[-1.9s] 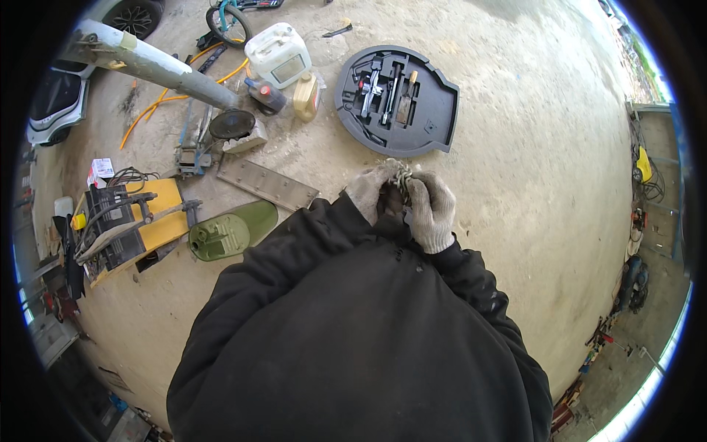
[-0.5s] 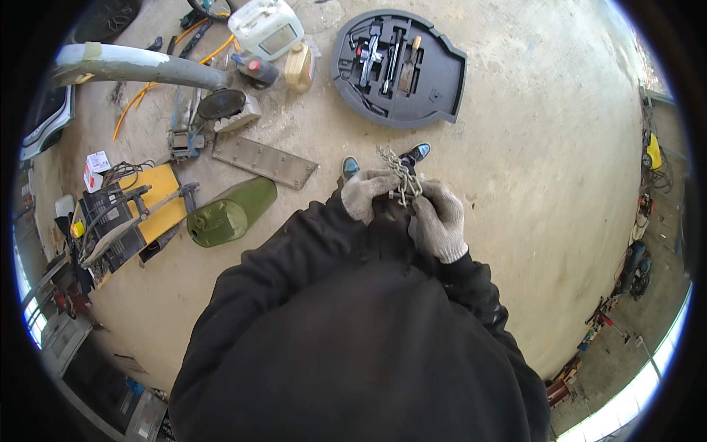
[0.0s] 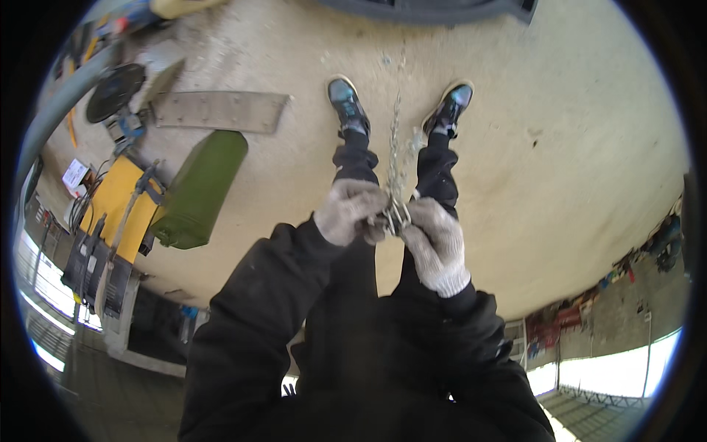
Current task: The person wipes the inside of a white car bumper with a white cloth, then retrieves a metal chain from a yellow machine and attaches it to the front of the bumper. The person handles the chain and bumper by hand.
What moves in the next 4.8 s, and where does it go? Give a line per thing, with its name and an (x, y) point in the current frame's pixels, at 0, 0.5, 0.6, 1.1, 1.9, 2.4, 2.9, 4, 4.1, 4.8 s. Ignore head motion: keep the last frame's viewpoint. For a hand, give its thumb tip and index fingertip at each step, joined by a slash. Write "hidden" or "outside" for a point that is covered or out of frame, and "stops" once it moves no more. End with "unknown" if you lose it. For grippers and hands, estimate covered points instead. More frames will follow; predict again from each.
metal chain: (397, 193) (390, 140) (397, 144) (385, 137) (435, 118) (416, 126) (427, 165) hidden hidden hidden
small silver washer: (386, 61) (386, 61) (386, 61) (386, 61) hidden hidden (384, 190) hidden hidden hidden
left hand: (386, 197)/(394, 212) (354, 124)/(365, 134) (347, 108)/(358, 116) (322, 81)/(327, 79) (381, 65)/(372, 69) (383, 77)/(381, 83) (382, 208)/(379, 194) unknown
right hand: (406, 230)/(400, 216) (398, 169)/(395, 164) (400, 169)/(395, 167) (398, 166)/(390, 164) (423, 156)/(431, 153) (416, 157)/(426, 151) (420, 205)/(428, 198) unknown

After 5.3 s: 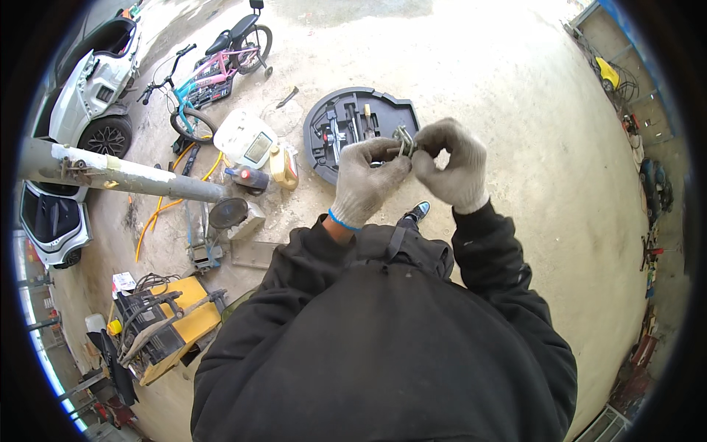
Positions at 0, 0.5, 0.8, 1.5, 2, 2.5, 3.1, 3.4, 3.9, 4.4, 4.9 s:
metal chain: (403, 141) (398, 168) (394, 181) (375, 215) (307, 177) (239, 187) (297, 187) (344, 204) (388, 197) (449, 153) (511, 98)
bolt with brass washer: hidden hidden hidden hidden hidden hidden hidden hidden hidden (409, 163) (481, 107)
small silver washer: hidden hidden hidden hidden hidden hidden hidden hidden hidden (410, 153) (484, 104)
left hand: (407, 160)/(411, 155) (398, 186)/(398, 174) (394, 198)/(393, 186) (374, 236)/(375, 237) (269, 181)/(280, 191) (226, 164)/(227, 182) (288, 167)/(291, 183) (321, 186)/(334, 193) (378, 186)/(385, 196) (402, 144)/(416, 145) (478, 92)/(489, 102)
right hand: (420, 151)/(419, 143) (404, 180)/(404, 170) (404, 198)/(403, 190) (394, 234)/(395, 229) (411, 196)/(412, 188) (399, 198)/(403, 196) (339, 192)/(340, 177) (368, 173)/(349, 185) (394, 183)/(382, 193) (446, 158)/(447, 152) (500, 107)/(497, 100)

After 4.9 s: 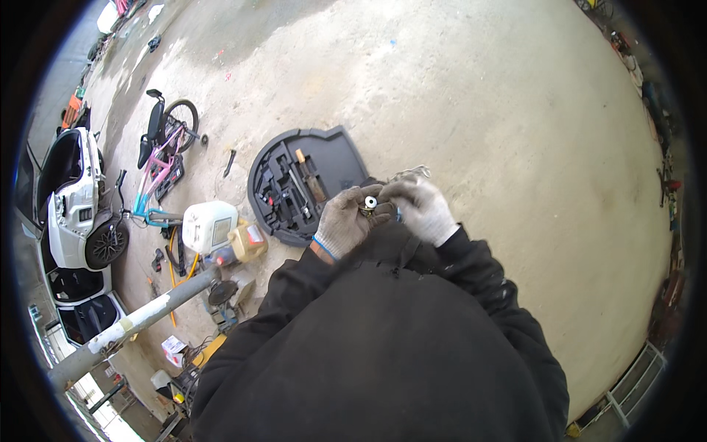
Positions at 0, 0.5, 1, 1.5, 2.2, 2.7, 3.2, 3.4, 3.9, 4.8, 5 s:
metal chain: (413, 173) (413, 81) (380, 11) outside outside outside (183, 11) (178, 10) (158, 25) (140, 61) (139, 59)
bolt with brass washer: (366, 211) (402, 111) (379, 30) outside outside outside outside (186, 2) (166, 22) (139, 52) (136, 54)
small silver washer: (370, 202) (406, 99) (379, 23) hidden hidden hidden hidden hidden hidden hidden hidden
left hand: (358, 188)/(381, 189) (389, 90)/(414, 93) (379, 20)/(387, 19) outside outside outside (185, 8)/(190, 6) (178, 7)/(183, 5) (157, 25)/(163, 22) (138, 62)/(142, 56) (138, 59)/(141, 55)
right hand: (393, 201)/(387, 192) (408, 106)/(406, 95) (386, 14)/(382, 10) outside outside outside outside (181, 6)/(185, 5) (157, 23)/(158, 23) (137, 53)/(140, 57) (134, 55)/(137, 58)

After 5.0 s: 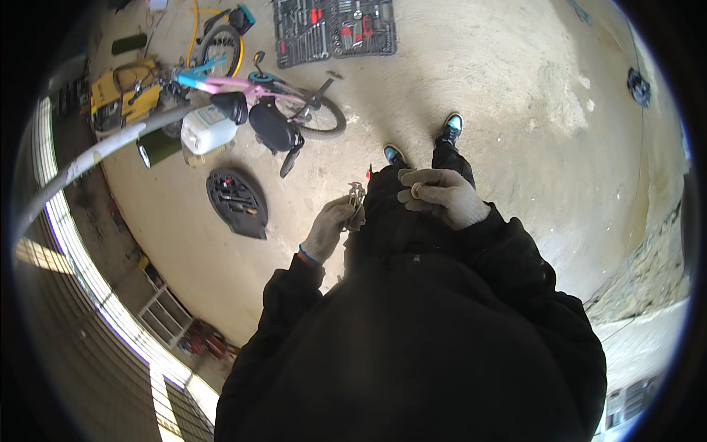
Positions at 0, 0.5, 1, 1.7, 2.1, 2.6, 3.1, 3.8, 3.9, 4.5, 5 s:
metal chain: (356, 204) (379, 196) (392, 193) (381, 184) (360, 147) (410, 112) (415, 47) outside outside outside outside
bolt with brass washer: (416, 191) (407, 183) (399, 192) (397, 179) (386, 151) (434, 123) (439, 49) outside outside outside outside
left hand: (355, 206)/(363, 214) (383, 207)/(379, 212) (395, 205)/(388, 205) (387, 193)/(380, 186) (369, 185)/(367, 175) (394, 120)/(401, 104) (409, 54)/(418, 59) outside outside outside outside
right hand: (419, 185)/(406, 178) (410, 183)/(396, 173) (404, 191)/(400, 185) (404, 182)/(399, 176) (396, 149)/(377, 142) (443, 123)/(437, 109) (448, 47)/(430, 44) outside outside outside outside

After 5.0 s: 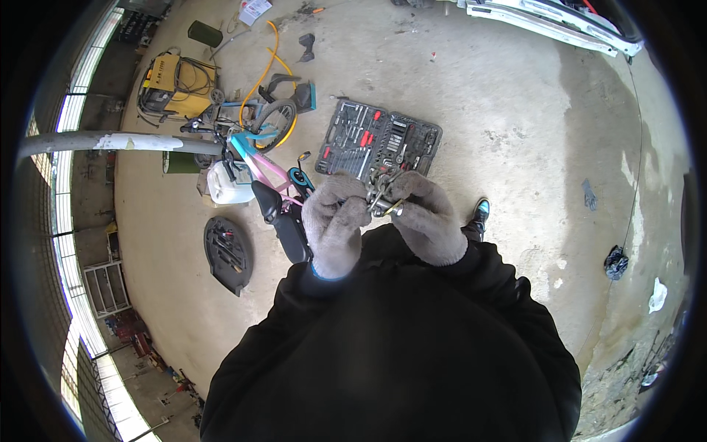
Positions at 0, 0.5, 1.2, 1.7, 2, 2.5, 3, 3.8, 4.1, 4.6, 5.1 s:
metal chain: (380, 191) (383, 228) (401, 251) (408, 252) (412, 216) (403, 233) (408, 202) (418, 194) (411, 164) (399, 177) (406, 171)
bolt with brass washer: (392, 208) (390, 258) (403, 264) (406, 259) (404, 244) (400, 221) (395, 198) (407, 186) (392, 154) (384, 173) (397, 178)
left hand: (359, 208)/(363, 200) (365, 254)/(367, 241) (394, 267)/(401, 255) (399, 251)/(403, 249) (399, 229)/(394, 228) (390, 243)/(393, 228) (393, 208)/(403, 205) (403, 195)/(423, 176) (389, 164)/(406, 145) (382, 188)/(394, 140) (395, 193)/(412, 164)
right hand: (394, 209)/(393, 198) (396, 263)/(393, 252) (409, 267)/(409, 243) (407, 264)/(405, 235) (400, 241)/(403, 220) (404, 251)/(399, 230) (405, 225)/(403, 210) (435, 207)/(424, 192) (441, 204)/(439, 178) (436, 211)/(417, 201) (416, 212)/(424, 213)

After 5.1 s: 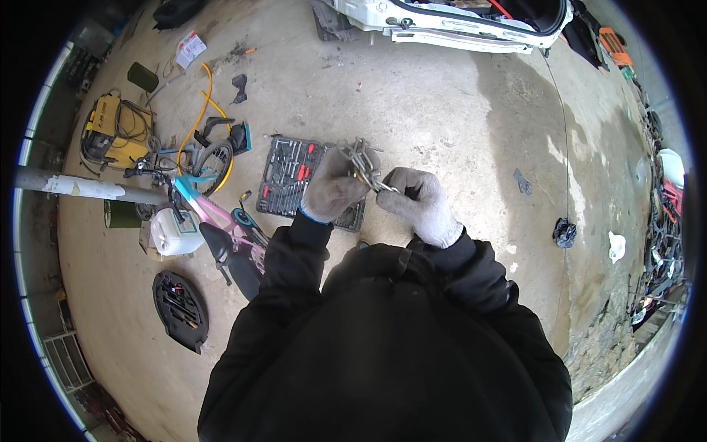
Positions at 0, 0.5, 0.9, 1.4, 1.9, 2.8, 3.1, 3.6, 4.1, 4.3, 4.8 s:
metal chain: (366, 167) (373, 173) (363, 171) (366, 116) (365, 35) outside outside outside outside outside outside
bolt with brass washer: (359, 173) (365, 173) (365, 151) (365, 122) (370, 41) (355, 3) outside outside outside outside outside
left hand: (361, 186)/(370, 161) (352, 163)/(367, 153) (346, 160)/(365, 147) (363, 124)/(371, 109) (368, 41)/(371, 37) (358, 7)/(352, 6) outside outside outside outside outside
right hand: (380, 204)/(388, 203) (392, 218)/(377, 213) (361, 244)/(358, 196) (372, 140)/(380, 116) (381, 48)/(384, 35) (363, 7)/outside outside outside outside outside outside

